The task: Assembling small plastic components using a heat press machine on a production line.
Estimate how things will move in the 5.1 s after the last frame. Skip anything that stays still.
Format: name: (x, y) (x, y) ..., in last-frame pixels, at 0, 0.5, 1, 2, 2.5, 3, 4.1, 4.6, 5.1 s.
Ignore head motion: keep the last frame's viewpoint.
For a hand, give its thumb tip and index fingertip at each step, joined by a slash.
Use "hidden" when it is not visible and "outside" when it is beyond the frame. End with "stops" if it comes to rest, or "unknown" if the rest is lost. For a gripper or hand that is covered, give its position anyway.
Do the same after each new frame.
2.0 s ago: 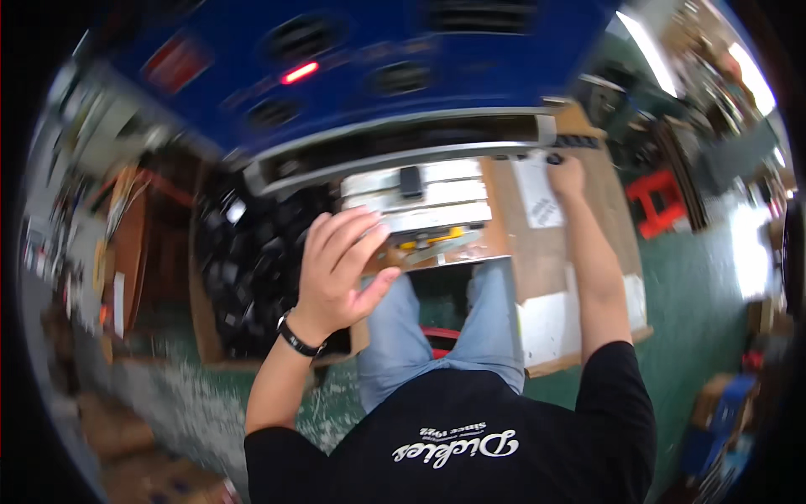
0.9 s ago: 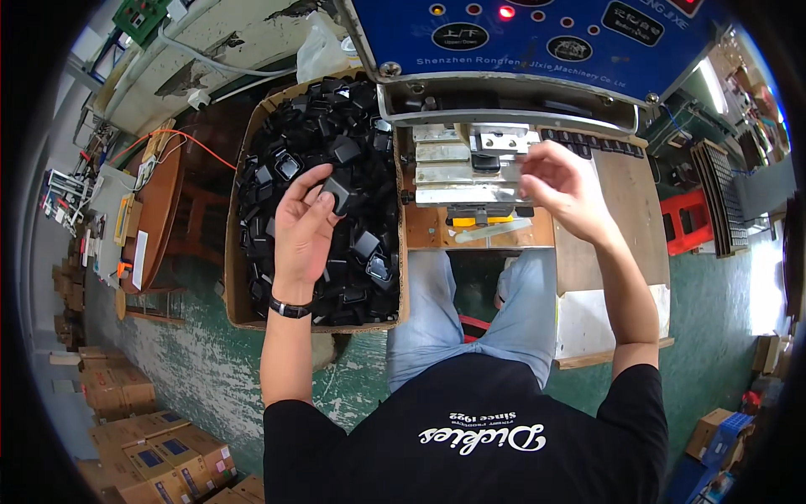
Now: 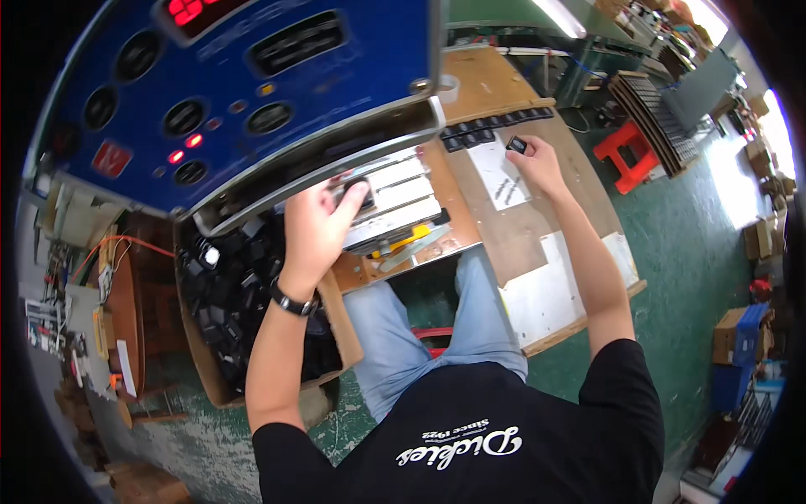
black square plastic cap: (518, 146) (508, 130) (502, 132) stops
black square plastic cap: (356, 197) (376, 188) (376, 188) (380, 168) (540, 145) (515, 131) stops
black square plastic cap: hidden hidden hidden (333, 207) (358, 194) (358, 194) (361, 192) (525, 141) (535, 126)
black square plastic cap: hidden hidden hidden hidden hidden hidden (269, 249) (359, 193) (363, 194)
left hand: (353, 199)/(351, 183) (276, 280)/(271, 270) (230, 253)/(232, 243) (320, 203)/(324, 190) (336, 239)/(320, 207) (243, 304)/(234, 290) (284, 256)/(268, 237) (385, 211)/(355, 176) (278, 281)/(268, 262)
right hand: (507, 156)/(511, 143) (508, 137)/(514, 134) (511, 151)/(506, 141) (385, 197)/(383, 160) (531, 148)/(537, 144) (517, 140)/(522, 138) (375, 208)/(367, 171) (519, 153)/(520, 141) (532, 128)/(538, 126)

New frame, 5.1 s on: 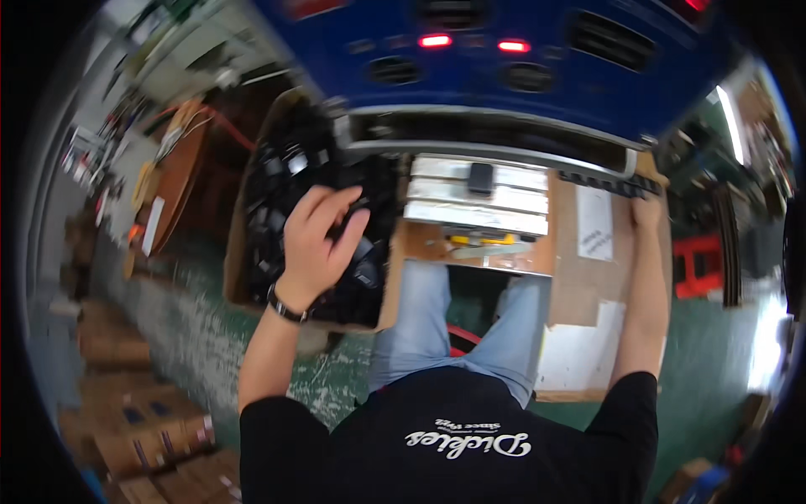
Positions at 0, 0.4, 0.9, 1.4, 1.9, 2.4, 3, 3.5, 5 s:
black square plastic cap: (481, 178) (481, 178) (481, 178) (528, 167) (660, 221) (649, 197) stops
black square plastic cap: hidden hidden hidden (462, 181) (481, 180) stops
left hand: (360, 221)/(358, 198) (303, 172)/(300, 154) (328, 211)/(332, 186) (452, 173)/(456, 165) (448, 201)/(451, 167) (330, 170)/(332, 152) (357, 166)/(369, 139) (381, 244)/(385, 210) (497, 321)/(508, 300)
right hand: (637, 194)/(643, 194) (638, 226)/(640, 219) (550, 210)/(543, 176) (526, 194)/(533, 160) (650, 221)/(655, 229) (644, 217)/(647, 218) (571, 196)/(565, 168) (454, 261)/(463, 243) (482, 338)/(516, 308)

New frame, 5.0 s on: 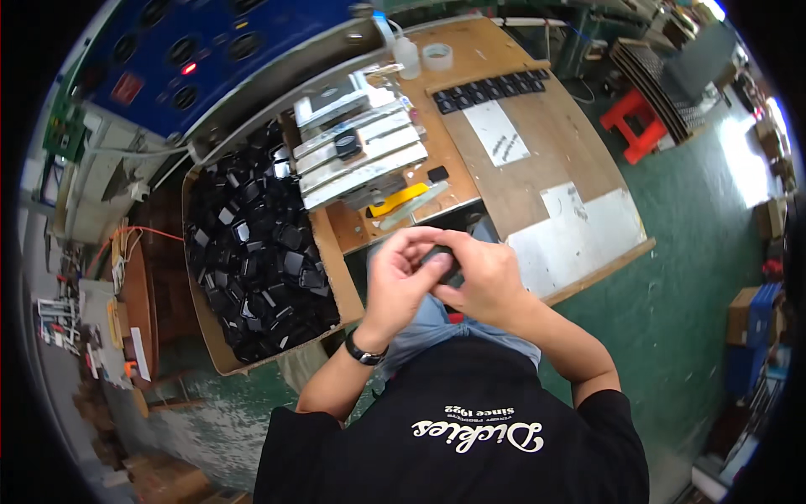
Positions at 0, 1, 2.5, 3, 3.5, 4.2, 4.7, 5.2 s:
black square plastic cap: (348, 145) (477, 89) (544, 81) stops
black square plastic cap: (442, 265) (338, 145) (359, 148) (359, 148) (438, 90) (462, 118) stops
black square plastic cap: hidden hidden hidden (246, 221) (350, 144) stops
left hand: (433, 255)/(433, 231) (341, 145)/(342, 135) (258, 201)/(252, 187) (254, 229)/(240, 215) (360, 160)/(346, 130) (273, 246)/(266, 227) (245, 242)/(240, 227) (258, 224)/(255, 204)
right hand: (429, 278)/(436, 230) (475, 102)/(478, 93) (523, 117)/(514, 96) (386, 148)/(382, 128) (430, 107)/(439, 93) (453, 125)/(480, 120) (465, 113)/(472, 105) (378, 154)/(383, 135)

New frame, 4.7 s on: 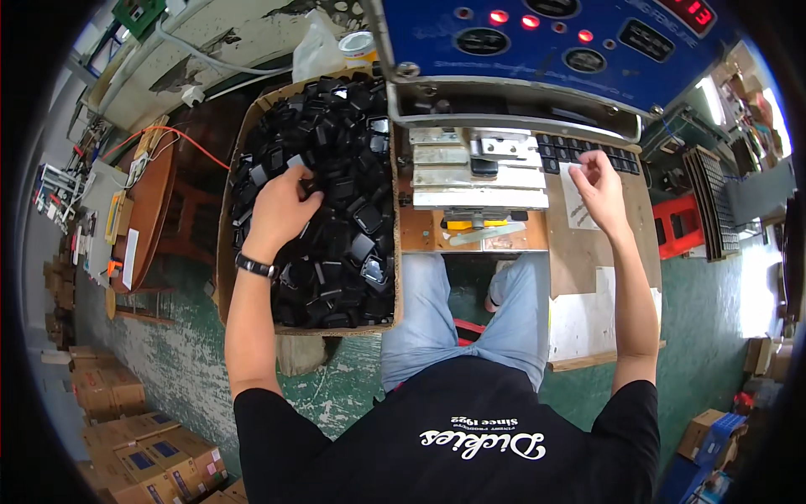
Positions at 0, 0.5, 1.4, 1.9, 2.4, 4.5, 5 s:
black square plastic cap: (484, 166) (484, 166) (576, 186) (567, 170) stops
black square plastic cap: hidden (346, 189) (581, 171) stops
black square plastic cap: hidden hidden hidden hidden (325, 163) (482, 164) (482, 164)
black square plastic cap: hidden hidden hidden hidden hidden (322, 176) (346, 170)
left hand: (308, 200)/(307, 182) (346, 193)/(352, 170) (426, 204)/(423, 166) (314, 178)/(314, 164) (332, 179)/(334, 163) (320, 179)/(324, 173) (340, 172)/(348, 151)
right hand: (573, 173)/(579, 168) (502, 182)/(510, 164) (581, 198)/(585, 193) (571, 181)/(577, 173) (575, 175)/(573, 158) (587, 193)/(586, 184) (509, 182)/(505, 152)

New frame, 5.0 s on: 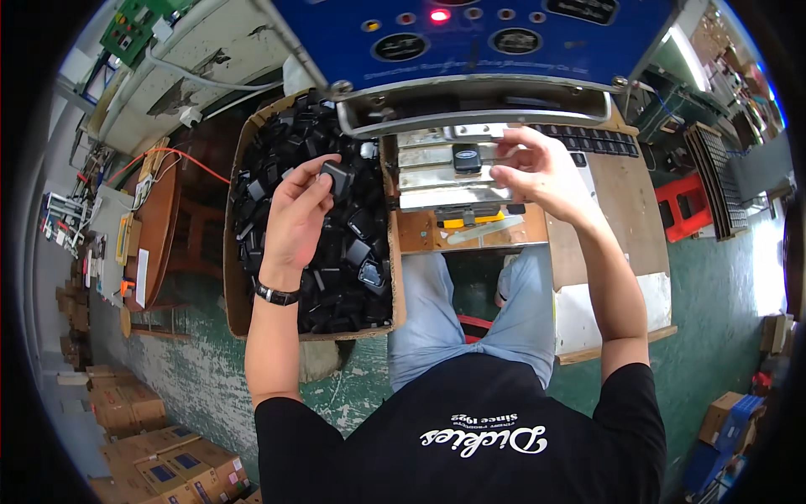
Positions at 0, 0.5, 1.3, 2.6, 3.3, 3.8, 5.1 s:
black square plastic cap: (466, 157) (539, 135) (591, 159) stops
black square plastic cap: (335, 179) (455, 156) (467, 157) (480, 146) (609, 164) (603, 159) (603, 159)
black square plastic cap: hidden hidden hidden (438, 170) (466, 159) (466, 159) (593, 147)
left hand: (328, 182)/(334, 161) (450, 154)/(456, 142) (309, 209)/(303, 193) (428, 164)/(431, 154) (344, 214)/(333, 192) (330, 210)/(331, 204) (453, 160)/(449, 148)
right hand: (495, 177)/(490, 147) (526, 160)/(528, 132) (587, 167)/(590, 164) (489, 168)/(487, 136) (604, 169)/(609, 173) (601, 163)/(607, 153) (587, 161)/(590, 147)

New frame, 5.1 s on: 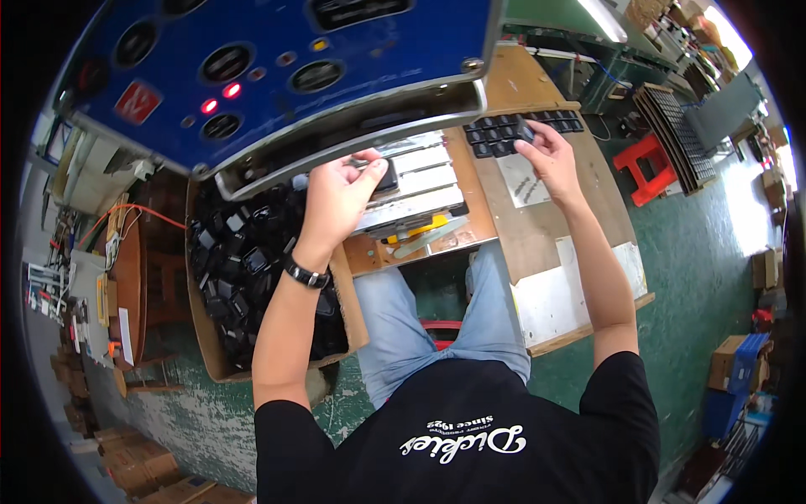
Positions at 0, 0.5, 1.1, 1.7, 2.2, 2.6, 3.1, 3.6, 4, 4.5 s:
black square plastic cap: (525, 132) (561, 140) (560, 140) (559, 139) (559, 139) (559, 139) (559, 139) (559, 139) (559, 139) hidden
black square plastic cap: (383, 175) (382, 178) (382, 178) (382, 178) (532, 132) (579, 147) (571, 138) (568, 140) (561, 143) hidden
black square plastic cap: hidden hidden (255, 262) (299, 234) (382, 175) (383, 177) (383, 177) (383, 177) (384, 175) (551, 141)
black square plastic cap: hidden hidden hidden hidden hidden hidden hidden (268, 240) (283, 214) (381, 175)
left hand: (376, 178)/(372, 166) (252, 254)/(246, 250) (259, 261)/(255, 253) (297, 242)/(292, 224) (369, 183)/(369, 168) (319, 250)/(305, 220) (261, 250)/(255, 242) (275, 241)/(263, 238) (295, 215)/(282, 210) (403, 204)/(383, 172)
right hand: (522, 148)/(524, 133) (558, 146)/(564, 148) (542, 138)/(540, 121) (403, 187)/(396, 149) (527, 148)/(530, 131) (578, 152)/(583, 146) (571, 150)/(569, 140) (501, 149)/(487, 121) (395, 188)/(390, 154) (543, 154)/(544, 140)

